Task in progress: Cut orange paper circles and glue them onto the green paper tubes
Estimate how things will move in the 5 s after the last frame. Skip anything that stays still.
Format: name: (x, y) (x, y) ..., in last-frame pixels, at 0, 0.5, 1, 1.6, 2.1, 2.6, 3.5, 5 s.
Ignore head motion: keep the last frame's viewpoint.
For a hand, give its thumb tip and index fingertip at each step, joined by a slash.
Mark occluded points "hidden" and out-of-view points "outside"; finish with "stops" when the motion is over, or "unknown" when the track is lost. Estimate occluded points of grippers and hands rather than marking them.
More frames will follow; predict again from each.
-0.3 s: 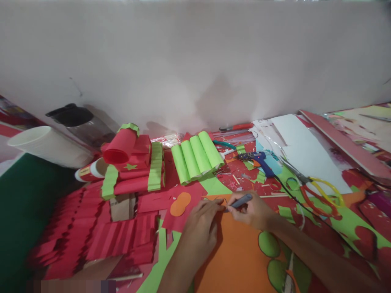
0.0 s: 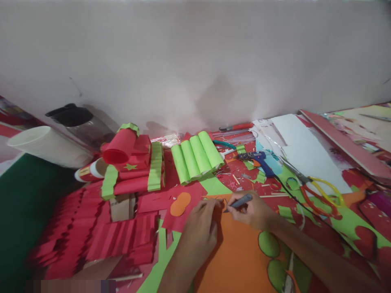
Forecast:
gray marker pen: (240, 202) (240, 204) (238, 207) (236, 206) (234, 205) (234, 205) (255, 186) (227, 196)
left hand: (207, 225)/(223, 212) (207, 224)/(222, 212) (208, 224)/(221, 213) (207, 225)/(221, 213) (207, 226)/(221, 213) (207, 226)/(221, 212) (216, 230)/(228, 212) (240, 244)/(238, 216)
right hand: (229, 210)/(228, 213) (228, 211)/(226, 213) (226, 214)/(222, 211) (226, 215)/(222, 211) (228, 211)/(224, 210) (227, 211)/(222, 208) (245, 188)/(245, 192) (222, 201)/(222, 203)

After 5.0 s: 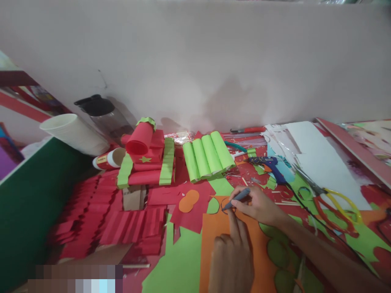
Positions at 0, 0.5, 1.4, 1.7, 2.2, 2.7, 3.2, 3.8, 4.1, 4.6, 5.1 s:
gray marker pen: (237, 199) (237, 196) (239, 195) (240, 195) (242, 192) (243, 192) (246, 190) (248, 192) (248, 191) (248, 191) (259, 194)
left hand: (246, 249)/(245, 220) (246, 246)/(242, 217) (243, 236)/(236, 219) (235, 235)/(235, 225) (233, 236)/(235, 226) (231, 235)/(234, 221) (231, 236)/(234, 222) (230, 235)/(234, 223) (230, 233)/(233, 222) (229, 235)/(234, 223) (226, 215)/(230, 210)
right hand: (231, 202)/(231, 205) (232, 201)/(230, 202) (233, 198)/(232, 200) (233, 197)/(233, 199) (235, 193)/(237, 197) (236, 193)/(239, 197) (237, 192)/(242, 197) (240, 193)/(245, 199) (240, 194)/(245, 198) (240, 194)/(245, 198) (249, 194)/(241, 194)

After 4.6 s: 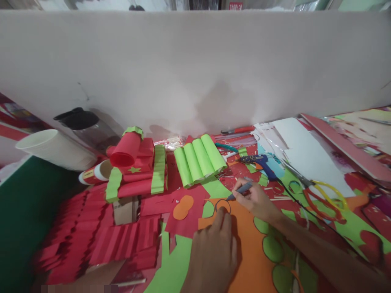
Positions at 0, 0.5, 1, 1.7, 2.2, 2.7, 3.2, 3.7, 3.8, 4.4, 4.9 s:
gray marker pen: (241, 190) (251, 193) (240, 201) (237, 201) (245, 203) (254, 198) (269, 182) (267, 192) (266, 194) (262, 208) (255, 205)
orange paper circle: (223, 207) (223, 207) (226, 207) (227, 208) (228, 218) (195, 208) (189, 209) (188, 215) (188, 216) (186, 224) (186, 224)
clear pen cap: (177, 201) (177, 201) (177, 201) hidden hidden hidden hidden hidden hidden (221, 207) (219, 204)
left hand: (226, 237)/(230, 224) (221, 218)/(225, 212) (224, 213)/(218, 208) (224, 213)/(219, 208) (222, 215)/(222, 214) (191, 206)/(191, 201) (174, 210)/(181, 201) (190, 209)/(199, 204) (196, 209)/(204, 206) (232, 218)/(225, 213) (228, 214)/(224, 206)
right hand: (234, 195)/(238, 198) (241, 194)/(234, 195) (240, 209)/(234, 204) (232, 212)/(231, 205) (235, 216)/(237, 207) (245, 212)/(243, 197) (263, 185)/(250, 177) (251, 184)/(243, 181) (251, 184)/(243, 182) (249, 217)/(240, 203) (257, 202)/(249, 201)

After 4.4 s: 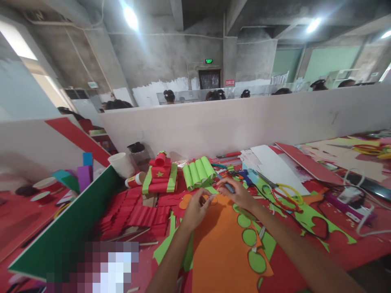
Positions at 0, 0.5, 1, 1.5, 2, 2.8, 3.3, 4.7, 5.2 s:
orange paper sheet with circular holes: (221, 242) (221, 242) (221, 242) (221, 242) (221, 242) (220, 244) (223, 234) (218, 186) (221, 194)
red and yellow scissors: (279, 189) (279, 189) (279, 189) (279, 189) (279, 189) (279, 189) (279, 189) (279, 189) (271, 178)
left hand: (213, 197)/(211, 198) (211, 196)/(211, 195) (214, 198)/(212, 197) (205, 199)/(208, 192) (215, 210)/(213, 195) (209, 202)/(211, 195) (201, 197)/(203, 197) (194, 185)/(189, 185) (195, 193)/(194, 194)
right hand: (219, 190)/(218, 187) (226, 185)/(225, 189) (223, 189)/(220, 193) (227, 195)/(222, 194) (223, 208)/(217, 195) (221, 198)/(214, 193) (219, 196)/(216, 182) (283, 196)/(275, 185) (270, 181)/(266, 175)

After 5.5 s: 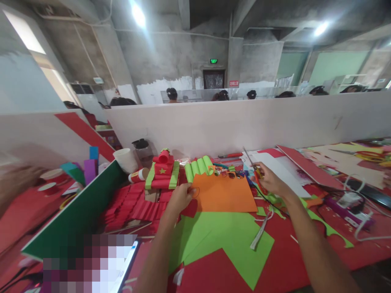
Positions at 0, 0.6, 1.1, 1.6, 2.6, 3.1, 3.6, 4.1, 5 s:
orange paper sheet with circular holes: (223, 191) (213, 156) (213, 157) (211, 156) (210, 156) (213, 157) stops
red and yellow scissors: (257, 172) (223, 202) (215, 201) (213, 200) (213, 199) (214, 198) (214, 197) (216, 198) (213, 197)
left hand: (195, 191)/(193, 195) (195, 176)/(195, 174) (200, 178)/(199, 177) (200, 178)/(199, 178) (200, 178)/(199, 180) (201, 178)/(200, 184) (201, 178)/(200, 185) (202, 178)/(198, 187) (201, 178)/(200, 178)
right hand: (251, 176)/(250, 168) (219, 198)/(217, 207) (211, 194)/(210, 202) (211, 195)/(210, 202) (209, 197)/(209, 200) (209, 197)/(209, 198) (209, 198)/(209, 196) (212, 199)/(210, 198) (215, 199)/(212, 183)

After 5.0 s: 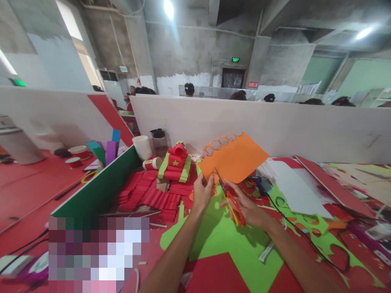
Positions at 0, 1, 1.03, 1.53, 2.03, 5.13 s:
orange paper sheet with circular holes: (235, 158) (235, 160) (235, 160) (228, 168) (225, 172) hidden

